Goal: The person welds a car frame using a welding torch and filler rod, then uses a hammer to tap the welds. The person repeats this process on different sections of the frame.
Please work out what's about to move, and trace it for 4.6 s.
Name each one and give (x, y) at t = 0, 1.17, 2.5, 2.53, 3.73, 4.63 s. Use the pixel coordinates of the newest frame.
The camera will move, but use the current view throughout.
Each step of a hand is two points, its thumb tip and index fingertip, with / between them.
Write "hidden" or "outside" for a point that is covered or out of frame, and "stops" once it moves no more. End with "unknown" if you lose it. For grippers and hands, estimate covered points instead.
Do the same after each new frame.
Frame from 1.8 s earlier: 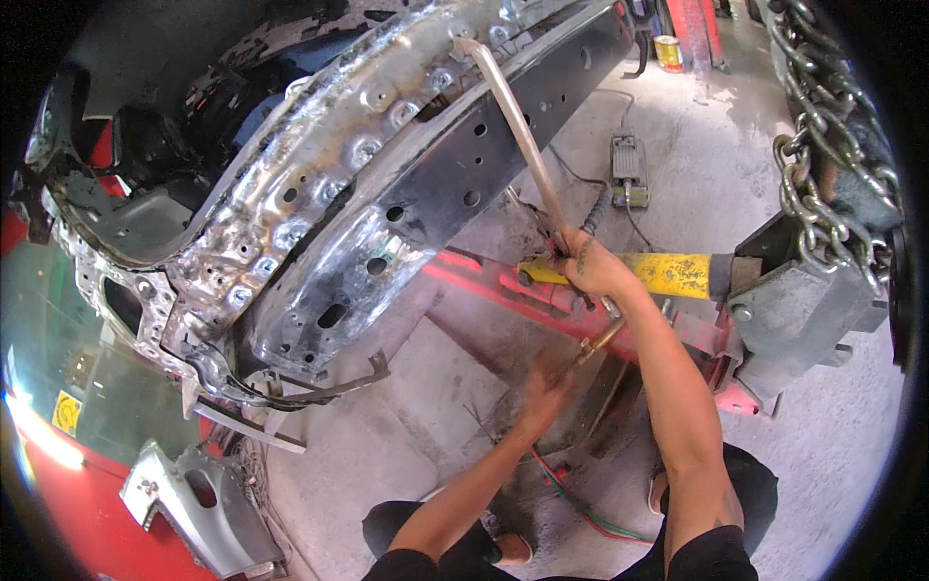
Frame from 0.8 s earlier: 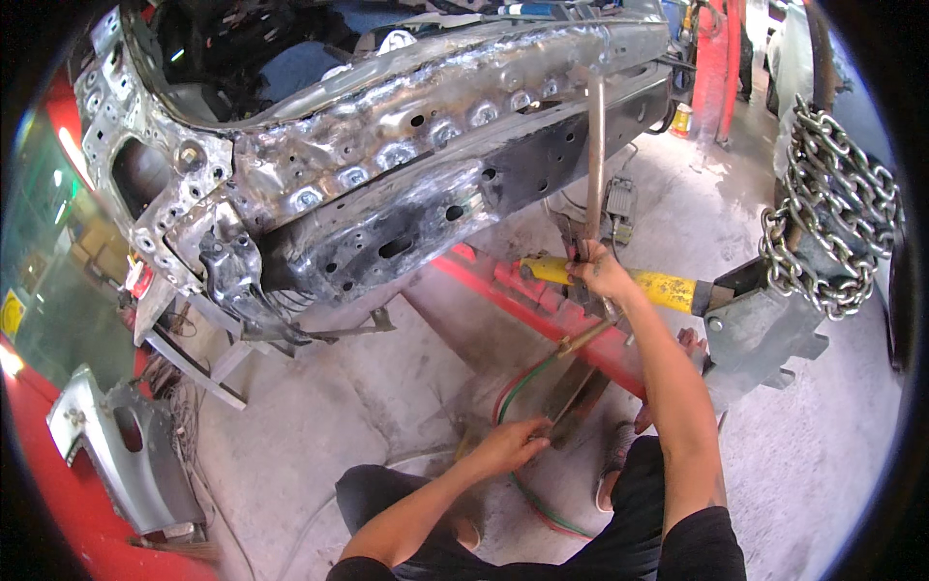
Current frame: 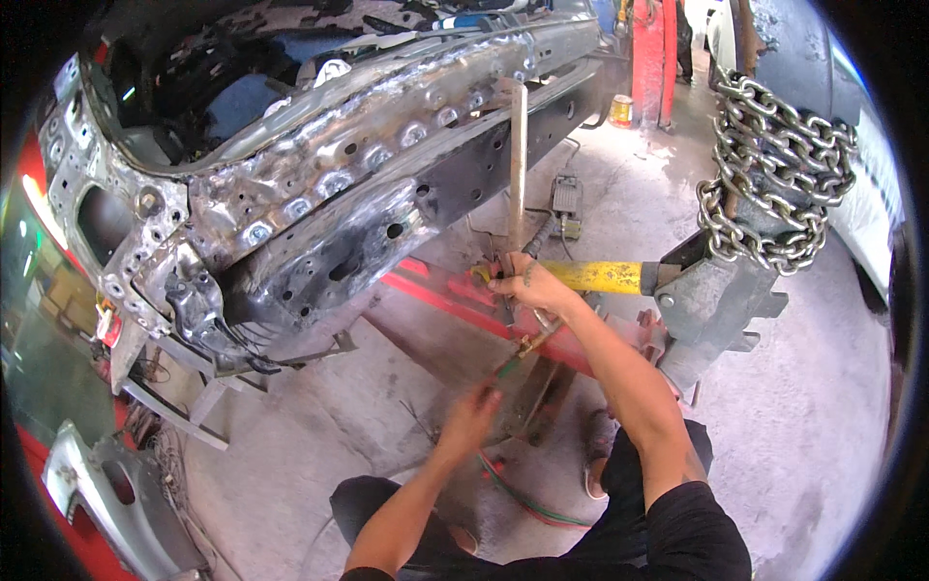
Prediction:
long-reach locking C-clamp pliers: (511, 229) (518, 236) (503, 247) (500, 246) (525, 252) (520, 262)
left hand: (498, 394)/(490, 383) (507, 329)/(508, 311) (493, 347)/(491, 331) (496, 347)/(493, 332) (521, 364)/(513, 339) (512, 372)/(508, 346)
right hand: (492, 285)/(496, 275) (496, 294)/(498, 275) (483, 310)/(477, 278) (486, 311)/(479, 277) (510, 320)/(506, 300) (505, 330)/(504, 311)

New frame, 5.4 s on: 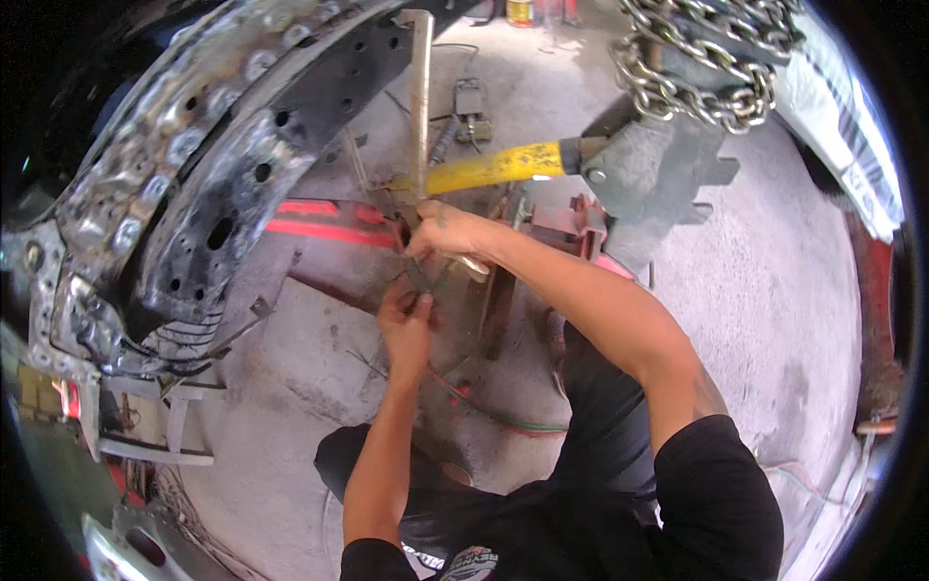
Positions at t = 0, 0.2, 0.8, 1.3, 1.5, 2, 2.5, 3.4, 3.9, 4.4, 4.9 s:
long-reach locking C-clamp pliers: (406, 182) (420, 173) (412, 177) (420, 210) (437, 262) (396, 402) (352, 374) (362, 370) stops
brass welding torch with red and green hoses: (471, 247) (471, 247) (471, 247) (471, 247) (471, 247) (471, 247) (471, 247) (424, 288) (475, 326) (501, 530) (862, 327)
left hand: (425, 299)/(414, 277) (425, 296)/(413, 276) (437, 295)/(418, 271) (447, 318)/(425, 285) (455, 364)/(447, 327) (471, 451)/(461, 441) (448, 443)/(435, 444) (439, 414)/(439, 414) (460, 418)/(458, 406) (436, 395)/(431, 392) (395, 385)/(397, 380)
right hand: (408, 251)/(413, 240) (412, 248)/(413, 239) (417, 247)/(417, 237) (428, 277)/(426, 264) (443, 325)/(441, 314) (436, 423)/(436, 408) (389, 405)/(380, 386) (474, 270)/(472, 253) (557, 381)/(542, 347) (567, 418)/(549, 361) (539, 267)/(506, 150)

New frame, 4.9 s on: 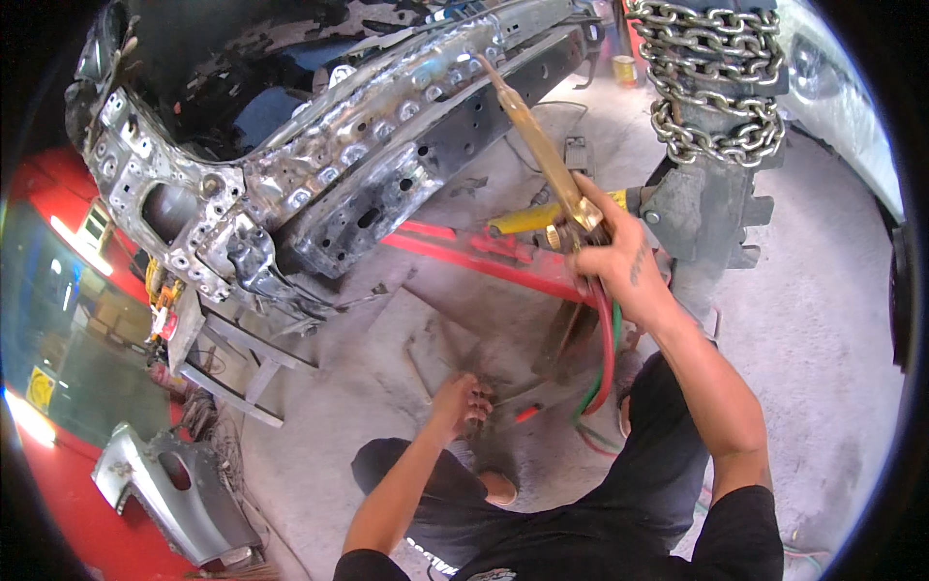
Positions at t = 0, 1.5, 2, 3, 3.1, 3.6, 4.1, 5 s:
brass welding torch with red and green hoses: (553, 167) (536, 178) (534, 173) (569, 198) (574, 225) (603, 222) (582, 197) (530, 183)
small yellow-handled hammer: hidden hidden hidden hidden hidden hidden (491, 409) (492, 368)
thin bent copper-colored filler rod: (486, 392) (480, 299) (480, 302) hidden hidden hidden (543, 430) (543, 430)
left hand: (473, 377)/(477, 376) (475, 328)/(474, 314) (477, 324)/(476, 314) (534, 404)/(522, 406) (525, 408)/(519, 409) (539, 427)/(530, 416) (494, 427)/(485, 418) (493, 390)/(486, 390)
right hand: (577, 262)/(567, 189) (564, 227)/(559, 189) (564, 223)/(558, 186) (575, 216)/(573, 179) (585, 215)/(580, 180) (574, 237)/(573, 201) (594, 238)/(599, 196) (554, 231)/(553, 189)

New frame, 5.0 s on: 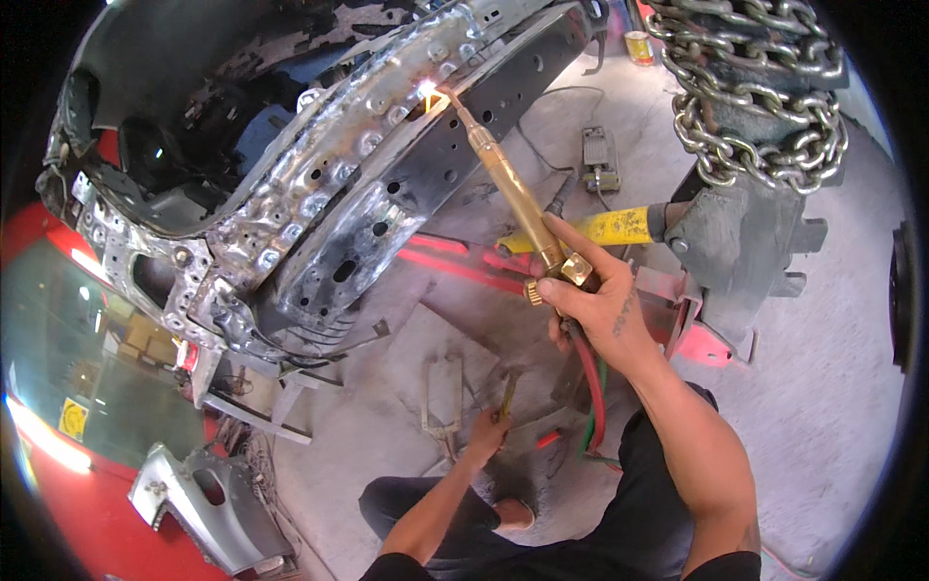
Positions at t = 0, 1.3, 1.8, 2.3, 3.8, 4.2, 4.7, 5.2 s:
brass welding torch with red and green hoses: (524, 211) (524, 207) (529, 202) (530, 204) (589, 169) (603, 160) stops
small yellow-handled hammer: (508, 395) (373, 165) (387, 117) (388, 111) (423, 112) (420, 108) (430, 113) (428, 105)
left hand: (508, 420)/(502, 418) (369, 204)/(373, 212) (373, 151)/(359, 158) (375, 141)/(360, 145) (400, 141)/(383, 141) (397, 134)/(379, 132) (404, 142)/(386, 139) (403, 132)/(384, 128)
right hand: (545, 289)/(546, 226) (541, 289)/(541, 225) (551, 290)/(547, 228) (551, 287)/(546, 225) (594, 254)/(600, 189) (613, 258)/(617, 188) stops

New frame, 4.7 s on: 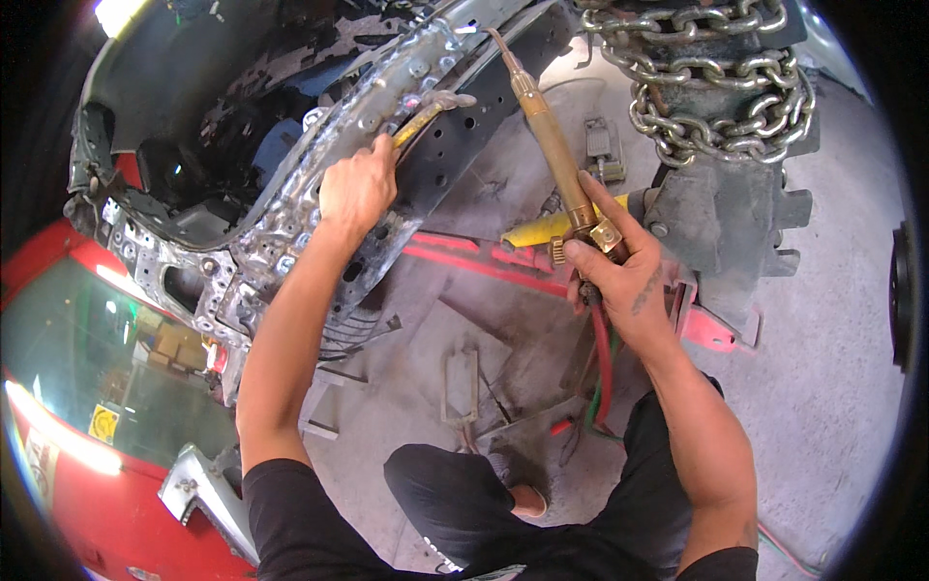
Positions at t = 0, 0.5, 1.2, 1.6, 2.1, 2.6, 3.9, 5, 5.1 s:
brass welding torch with red and green hoses: (557, 164) (555, 159) (559, 163) (542, 162) (523, 157) (522, 149) (578, 135) (598, 147) (600, 160)
small yellow-handled hammer: (415, 125) (413, 118) (421, 109) (431, 110) (417, 124) (428, 107) (464, 70) (536, 354) (531, 376)
left hand: (395, 154)/(379, 152) (393, 144)/(377, 142) (400, 138)/(383, 137) (409, 136)/(390, 137) (397, 149)/(379, 149) (406, 131)/(388, 135) (431, 95)/(422, 91) (527, 372)/(522, 379) (527, 390)/(522, 394)
right hand: (573, 248)/(581, 183) (568, 250)/(578, 184) (572, 253)/(582, 188) (557, 239)/(564, 183) (533, 227)/(538, 175) (533, 214)/(536, 164) (582, 206)/(593, 148) (609, 233)/(618, 168) (608, 236)/(620, 175)

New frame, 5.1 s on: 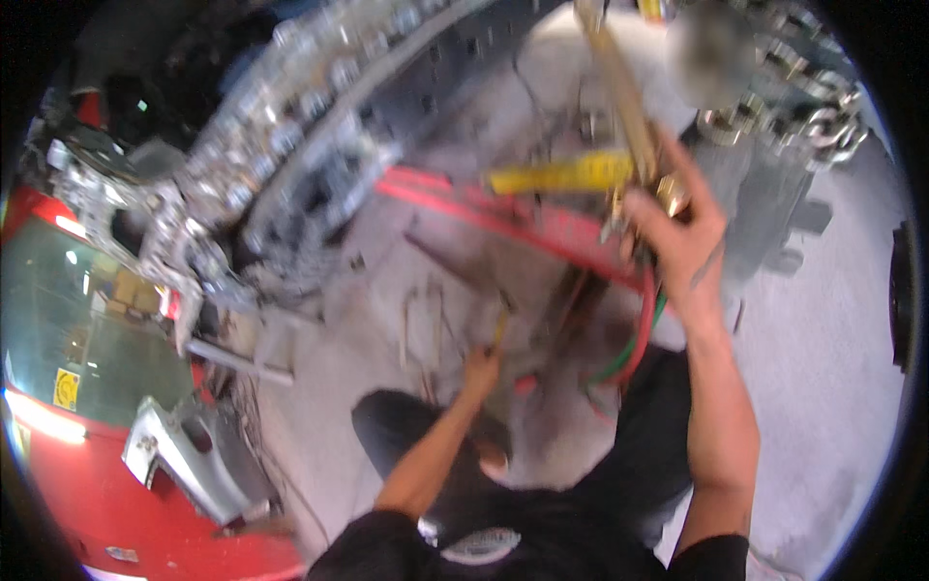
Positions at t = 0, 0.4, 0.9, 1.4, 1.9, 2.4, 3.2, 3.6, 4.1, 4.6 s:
brass welding torch with red and green hoses: (629, 109) (620, 193) (583, 119) (616, 134) (585, 137) (551, 135) (498, 124) stops
small yellow-handled hammer: (499, 328) (496, 335) (488, 344) stops
thin bent copper-colored filler rod: (532, 404) (532, 404) hidden hidden hidden (529, 391) (369, 116) (378, 95) (384, 90) (387, 80)
left hand: (494, 343)/(487, 346) (489, 349)/(486, 341) (541, 410)/(540, 403) (553, 406)/(551, 391) (557, 415)/(555, 404) (527, 391)/(532, 391) (346, 191)/(344, 178) (355, 147)/(351, 137) (357, 142)/(352, 134) (359, 138)/(356, 130)
right hand: (627, 195)/(645, 130) (600, 194)/(631, 128) (572, 209)/(611, 139) (597, 233)/(634, 152) (578, 234)/(614, 162) (554, 220)/(578, 149) (514, 215)/(521, 148) (524, 209)/(524, 149) stops

